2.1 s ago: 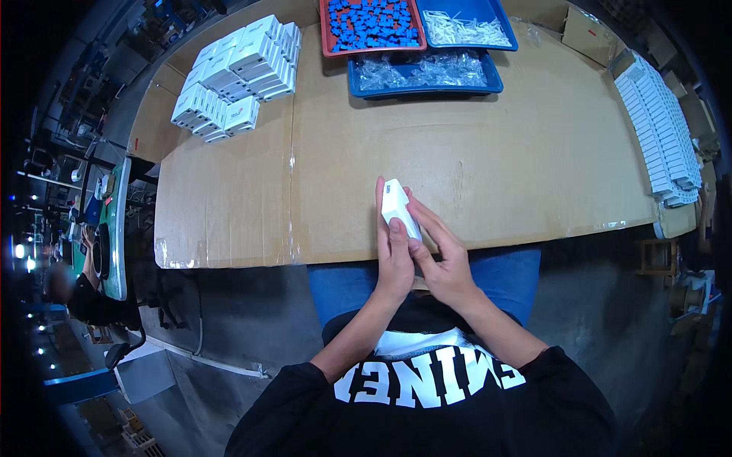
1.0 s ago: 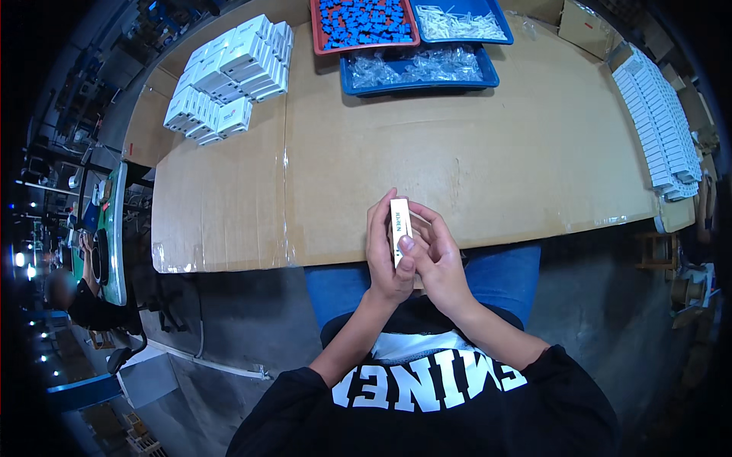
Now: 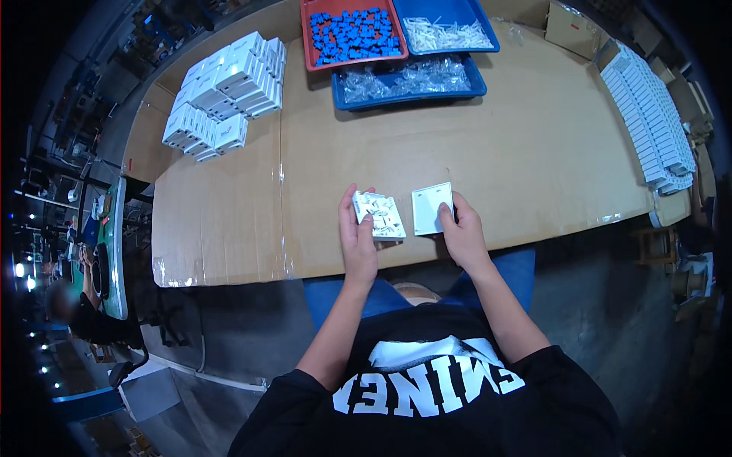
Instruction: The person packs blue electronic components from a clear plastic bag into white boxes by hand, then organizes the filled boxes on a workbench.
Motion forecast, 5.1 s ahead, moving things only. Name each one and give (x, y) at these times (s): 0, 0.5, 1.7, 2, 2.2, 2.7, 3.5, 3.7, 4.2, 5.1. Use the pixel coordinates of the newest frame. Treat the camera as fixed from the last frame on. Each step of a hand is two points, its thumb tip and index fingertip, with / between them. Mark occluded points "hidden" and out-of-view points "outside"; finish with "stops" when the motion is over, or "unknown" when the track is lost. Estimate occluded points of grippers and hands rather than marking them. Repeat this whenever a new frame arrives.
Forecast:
white plastic box base with molded interior: (380, 215) (381, 199) (381, 170) stops
white square box lid: (432, 209) (426, 189) (424, 153) stops
small clear plastic bag: hidden hidden (416, 111) (402, 136) (398, 137) (404, 143) (409, 150) (405, 156) (412, 153) (404, 158)
left hand: (367, 214)/(354, 187) (393, 224)/(366, 180) (394, 164)/(392, 148) (399, 132)/(409, 133) (396, 132)/(406, 133) (408, 142)/(415, 146) (407, 152)/(415, 149) (403, 157)/(402, 153) (407, 151)/(407, 149) (393, 149)/(398, 148)
right hand: (437, 209)/(430, 202) (427, 216)/(429, 202) (435, 118)/(434, 115) (421, 151)/(421, 147) (423, 152)/(423, 147) (419, 138)/(412, 131) (418, 151)/(412, 143) (420, 153)/(419, 148) (423, 159)/(425, 155) (410, 165)/(408, 161)

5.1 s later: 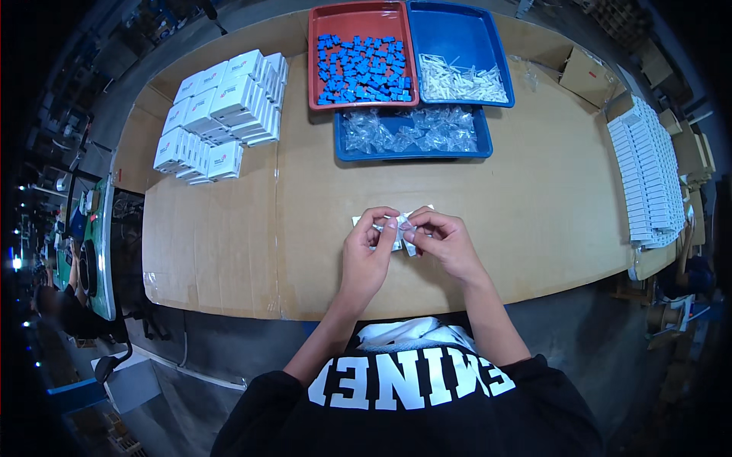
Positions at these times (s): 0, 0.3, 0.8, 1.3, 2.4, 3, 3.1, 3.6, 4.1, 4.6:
small clear plastic bag: (401, 228) (398, 236) (397, 239) (383, 243) (414, 257) (420, 270) (421, 266) (423, 266) (422, 266) (406, 245)
left hand: (391, 220)/(397, 216) (392, 228)/(390, 227) (384, 231)/(391, 227) (402, 257)/(383, 221) (413, 241)/(428, 254) (414, 253)/(433, 270) (414, 250)/(435, 265) (418, 250)/(439, 263) (417, 249)/(440, 262) (393, 225)/(422, 228)
right hand: (406, 236)/(404, 230) (407, 245)/(406, 239) (409, 247)/(406, 239) (408, 249)/(398, 239) (426, 266)/(415, 261) (477, 82)/(476, 79) (472, 76)/(473, 74) (467, 69)/(478, 72) (468, 66)/(472, 67) (456, 153)/(452, 148)

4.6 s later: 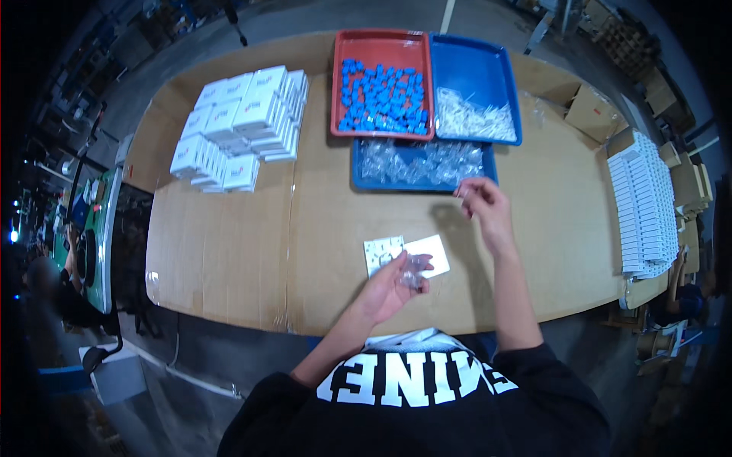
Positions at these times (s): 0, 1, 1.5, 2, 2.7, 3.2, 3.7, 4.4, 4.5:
small clear plastic bag: (413, 272) (418, 280) (423, 299) (420, 291) (419, 292) (417, 292) (431, 261) (430, 268) (430, 267)
small white plastic piece: (462, 198) (422, 272) hidden hidden hidden hidden hidden hidden hidden
small white plastic piece: hidden hidden hidden hidden hidden (477, 177) (442, 247) (431, 260) hidden
left hand: (401, 253)/(428, 257) (412, 261)/(432, 267) (420, 280)/(433, 290) (411, 281)/(432, 290) (416, 281)/(437, 289) (410, 277)/(430, 281) (419, 243)/(440, 250) (423, 251)/(440, 255) (424, 251)/(441, 255)
right hand: (465, 190)/(461, 185) (422, 272)/(420, 278) (419, 310)/(423, 312) (467, 137)/(465, 133) (455, 95)/(452, 92) (474, 176)/(473, 170) (453, 246)/(452, 238) (435, 259)/(428, 265) (441, 257)/(433, 262)

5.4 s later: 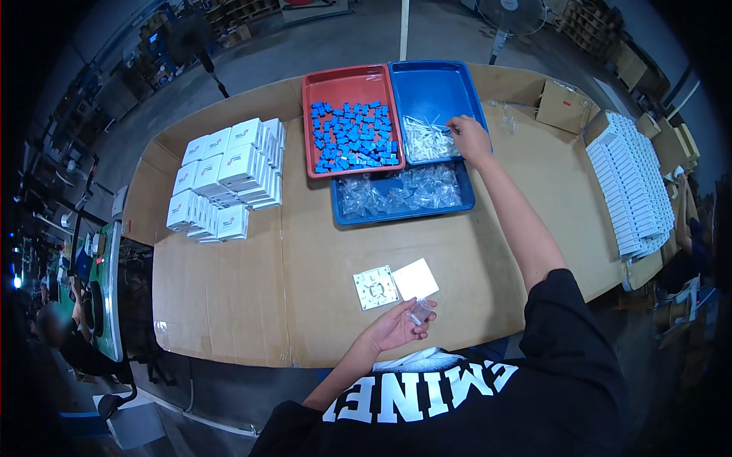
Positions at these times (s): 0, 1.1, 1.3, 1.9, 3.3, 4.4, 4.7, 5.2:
small clear plastic bag: (421, 312) (401, 276) (398, 278) (412, 292) (412, 302) (406, 288) (411, 290) (412, 291)
small white plastic piece: (447, 127) (436, 242) (431, 257) (413, 286) hidden hidden hidden hidden
small white plastic piece: hidden hidden hidden hidden hidden (432, 247) (419, 270) (411, 283)
left hand: (412, 299)/(433, 305) (387, 268)/(412, 266) (384, 262)/(409, 258) (402, 278)/(419, 279) (404, 286)/(425, 289) (390, 278)/(414, 274) (395, 278)/(417, 277) (399, 280)/(422, 284)
right hand: (456, 129)/(450, 126) (441, 240)/(438, 235) (433, 258)/(432, 251) (422, 282)/(417, 281) (448, 180)/(446, 178) (441, 243)/(436, 241) (424, 268)/(419, 259) (421, 282)/(414, 278)

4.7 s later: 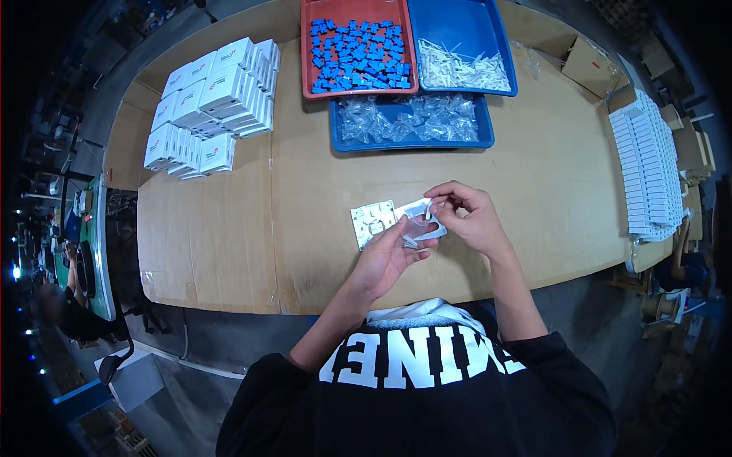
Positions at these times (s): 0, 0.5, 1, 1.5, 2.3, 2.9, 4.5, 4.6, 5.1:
small clear plastic bag: (417, 232) (419, 233) (414, 239) (414, 243) (413, 251) (407, 231) (401, 215) (402, 216) (387, 225)
small white plastic piece: (429, 210) (418, 224) hidden hidden hidden hidden hidden hidden hidden
small white plastic piece: hidden hidden hidden hidden (464, 73) (438, 213) hidden hidden hidden
left hand: (399, 217)/(425, 217) (404, 219)/(430, 226) (407, 227)/(426, 225) (406, 225)/(426, 224) (405, 240)/(427, 240) (391, 213)/(419, 216) (398, 212)/(402, 208) (393, 211)/(392, 205) (377, 216)/(382, 208)
right hand: (435, 208)/(430, 198) (430, 224)/(422, 219) (413, 232)/(411, 236) (419, 235)/(422, 244) (462, 76)/(463, 69) (454, 214)/(446, 208) (410, 208)/(414, 187) (407, 213)/(410, 191) (401, 210)/(399, 205)

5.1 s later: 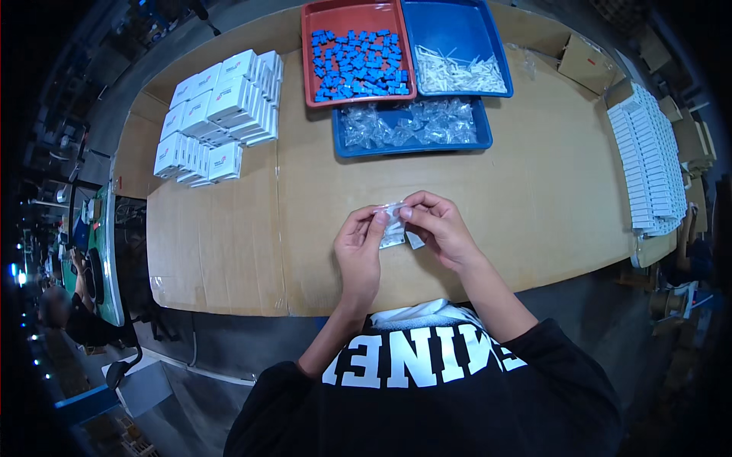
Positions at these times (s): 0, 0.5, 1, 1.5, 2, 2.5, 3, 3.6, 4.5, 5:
left hand: (383, 216)/(387, 209) (383, 217)/(387, 212) (378, 219)/(381, 216) (389, 230)/(389, 223) (385, 213)/(395, 214) (378, 203)/(398, 208) (384, 213)/(388, 206) (388, 220)/(388, 205) stops
right hand: (406, 211)/(404, 207) (406, 213)/(406, 206) (400, 219)/(399, 213) (399, 230)/(397, 225) (408, 218)/(407, 213) (418, 218)/(412, 213) (419, 218)/(410, 195) (400, 223)/(397, 209) (403, 220)/(400, 214) (405, 218)/(400, 210)

